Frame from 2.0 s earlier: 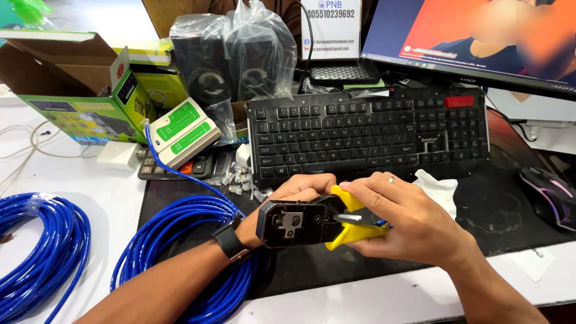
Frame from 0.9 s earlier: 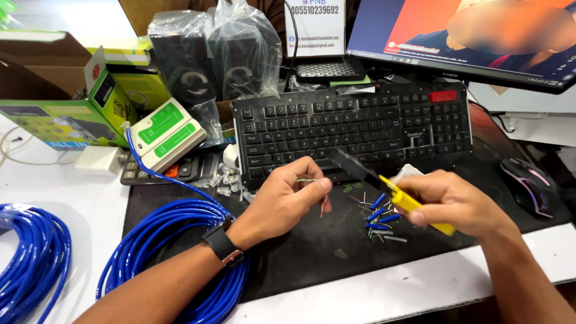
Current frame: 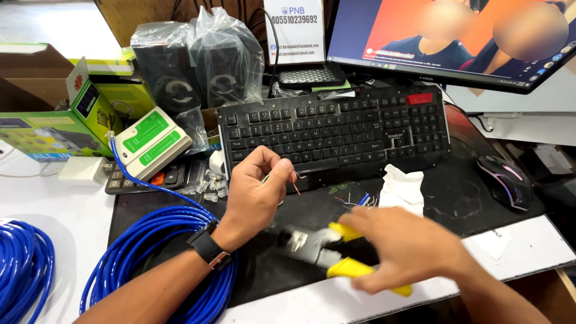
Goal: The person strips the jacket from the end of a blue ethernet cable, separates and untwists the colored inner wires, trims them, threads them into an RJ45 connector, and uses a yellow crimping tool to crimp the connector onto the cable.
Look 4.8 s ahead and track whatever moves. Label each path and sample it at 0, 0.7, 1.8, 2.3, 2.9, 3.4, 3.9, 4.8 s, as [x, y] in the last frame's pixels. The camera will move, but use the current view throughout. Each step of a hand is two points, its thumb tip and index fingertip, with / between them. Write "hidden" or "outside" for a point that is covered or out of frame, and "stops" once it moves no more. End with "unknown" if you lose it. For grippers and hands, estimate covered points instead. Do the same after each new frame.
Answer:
yellow-handled crimping tool: [331, 255] [309, 246] stops
blue ethernet cable with stripped end: [286, 169] [303, 167] [321, 151] [324, 140] [327, 143] [330, 150] [329, 158] [321, 161]
left hand: [287, 162]/[282, 173] [306, 165]/[302, 159] [318, 154]/[319, 150] [324, 141]/[325, 137] [326, 144]/[328, 138] [328, 152]/[331, 147] [327, 160]/[330, 154] [319, 162]/[321, 158]
right hand: [361, 283]/[344, 222] [311, 187]/[303, 203] [334, 153]/[349, 157] [343, 148]/[332, 143] [345, 150]/[334, 146] [349, 157]/[339, 157] [348, 163]/[341, 164] [334, 166]/[335, 164]

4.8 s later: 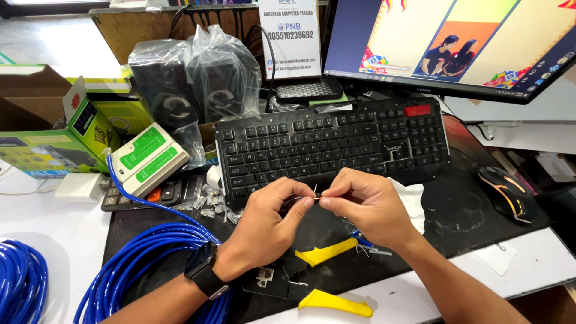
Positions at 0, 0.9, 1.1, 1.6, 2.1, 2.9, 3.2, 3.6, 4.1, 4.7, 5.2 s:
blue ethernet cable with stripped end: [311, 199] [308, 206] [308, 207] [310, 206] [304, 202] [298, 198] [298, 198] [297, 197] [300, 197] [305, 216] [303, 195]
left hand: [310, 202]/[311, 197] [308, 206]/[311, 203] [308, 206]/[312, 203] [309, 208]/[311, 205] [303, 203]/[307, 203] [298, 204]/[299, 183] [300, 205]/[300, 184] [297, 199]/[287, 184] [300, 203]/[294, 185] [305, 219]/[295, 199] [303, 200]/[294, 179]
right hand: [327, 204]/[328, 201] [327, 208]/[317, 208] [328, 208]/[317, 210] [327, 210]/[319, 207] [322, 209]/[314, 205] [314, 210]/[316, 202] [311, 214]/[314, 208] [308, 216]/[314, 214] [319, 202]/[315, 200] [316, 208]/[320, 216] [330, 193]/[319, 199]

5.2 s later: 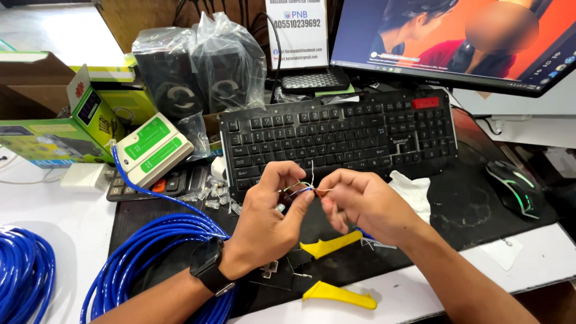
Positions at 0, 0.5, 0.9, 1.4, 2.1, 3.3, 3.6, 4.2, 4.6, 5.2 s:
blue ethernet cable with stripped end: [310, 190] [318, 192] [332, 218] [324, 200] [332, 215] [304, 231] [332, 249] [331, 210] [318, 198] [320, 226]
left hand: [310, 195]/[301, 174] [314, 180]/[316, 194] [337, 223]/[333, 219] [319, 203]/[317, 204] [331, 218]/[326, 216] [305, 215]/[312, 204] [332, 250]/[337, 251] [328, 214]/[332, 221] [315, 196]/[318, 198] [313, 222]/[311, 221]
right hand: [337, 187]/[325, 194] [333, 196]/[327, 197] [331, 195]/[334, 207] [341, 192]/[336, 190] [345, 199]/[343, 196] [338, 218]/[333, 220] [355, 239]/[353, 241] [346, 208]/[339, 200] [347, 194]/[345, 188] [331, 202]/[332, 202]

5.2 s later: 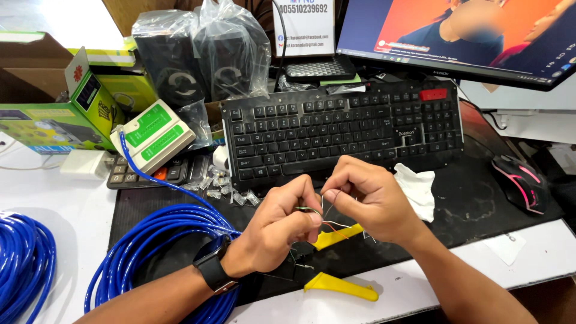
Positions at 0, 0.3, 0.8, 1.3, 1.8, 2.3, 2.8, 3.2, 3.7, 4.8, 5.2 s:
blue ethernet cable with stripped end: [320, 219] [327, 222] [328, 205] [322, 185] [327, 208] [323, 191] [321, 179] [325, 178] [329, 176] [324, 181] [323, 183]
left hand: [313, 215]/[311, 214] [329, 221]/[318, 224] [329, 204]/[314, 211] [321, 186]/[313, 191] [328, 210]/[313, 215] [317, 189]/[308, 194] [317, 175]/[310, 179] [325, 174]/[318, 179] [309, 174]/[310, 172] [315, 184]/[317, 194] [312, 169]/[310, 174]
right hand: [330, 196]/[331, 196] [338, 195]/[339, 193] [339, 195]/[330, 181] [338, 189]/[340, 181] [333, 190]/[331, 199] [333, 181]/[319, 194] [325, 196]/[309, 181] [311, 206]/[295, 202] [327, 191]/[312, 196] [315, 197]/[310, 207] [316, 199]/[305, 205]

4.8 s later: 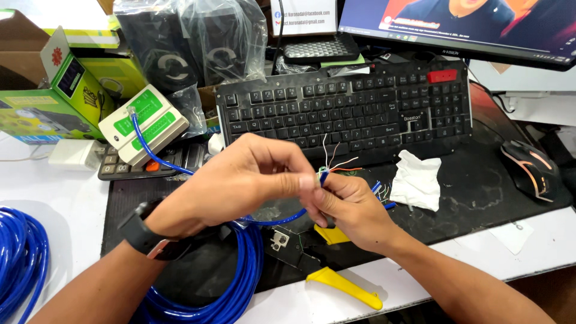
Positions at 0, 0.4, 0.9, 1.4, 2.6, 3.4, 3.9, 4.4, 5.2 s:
blue ethernet cable with stripped end: [323, 176] [321, 179] [323, 180] [322, 181] [318, 188] [313, 190] [325, 193] [327, 183] [323, 182]
left hand: [312, 182]/[314, 192] [309, 164]/[307, 170] [303, 149]/[308, 154] [305, 158]/[304, 155] [305, 160]/[298, 154] [305, 182]/[299, 177] [305, 172]/[305, 183] [315, 209]/[315, 195] [286, 156]/[296, 148]

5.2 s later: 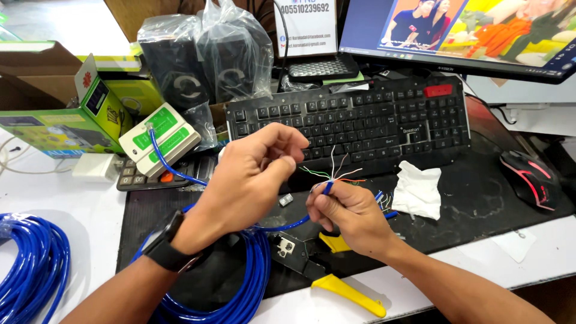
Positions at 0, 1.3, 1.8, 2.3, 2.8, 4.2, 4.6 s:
blue ethernet cable with stripped end: [328, 186] [335, 177] [333, 176] [338, 181] [336, 173] [336, 182] [336, 180]
left hand: [292, 157]/[302, 150] [321, 190]/[312, 190] [323, 182]/[324, 179] [337, 200]/[349, 186] [317, 193]/[313, 180] [322, 199]/[326, 199] [337, 217]/[342, 209]
right hand: [320, 200]/[313, 205] [329, 190]/[313, 196] [327, 192]/[312, 196] [329, 187]/[311, 186] [326, 186]/[316, 194] [324, 196]/[316, 201] [329, 196]/[320, 202]

